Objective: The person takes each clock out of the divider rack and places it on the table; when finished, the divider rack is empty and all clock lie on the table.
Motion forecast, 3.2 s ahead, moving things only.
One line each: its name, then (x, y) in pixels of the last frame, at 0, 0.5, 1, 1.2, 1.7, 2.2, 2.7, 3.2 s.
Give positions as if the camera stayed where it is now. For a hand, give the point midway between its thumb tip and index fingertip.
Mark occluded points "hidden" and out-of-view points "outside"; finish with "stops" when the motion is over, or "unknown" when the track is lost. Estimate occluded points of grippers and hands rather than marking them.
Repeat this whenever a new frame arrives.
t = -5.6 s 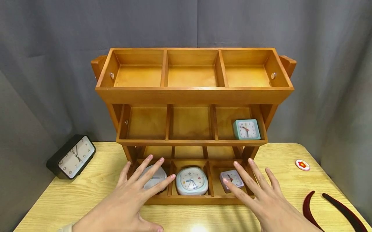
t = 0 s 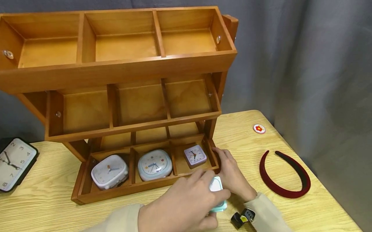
small teal square clock: (214, 195) (205, 204) stops
left hand: (219, 200) (212, 210) (212, 213) (212, 212) (215, 199) (205, 158) (205, 152) (203, 155)

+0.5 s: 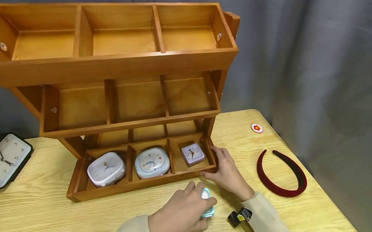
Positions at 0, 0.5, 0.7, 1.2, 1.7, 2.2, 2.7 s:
left hand: (209, 209) (209, 211) (209, 210) (213, 198) (203, 157) (203, 150) (201, 153)

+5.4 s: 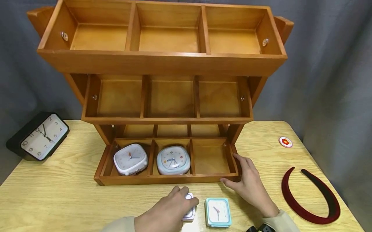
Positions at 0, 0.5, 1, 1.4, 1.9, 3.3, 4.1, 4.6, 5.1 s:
pale blue rounded clock: (173, 160) (173, 160) (176, 160) (176, 161) (177, 160) (168, 171) (145, 209) (144, 210) (139, 211)

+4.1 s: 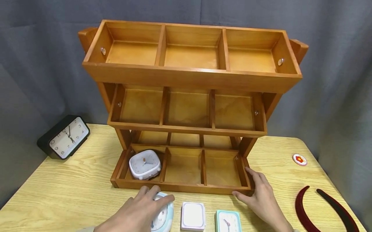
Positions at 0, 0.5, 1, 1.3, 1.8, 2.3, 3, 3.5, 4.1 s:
white rounded clock: (145, 164) (145, 164) (145, 164) (145, 164) (148, 164) (149, 164) (149, 163) (146, 160) (119, 192)
left hand: (176, 215) (175, 214) (172, 213) (164, 184) (160, 159) (160, 162) (160, 161) (156, 161) (134, 193)

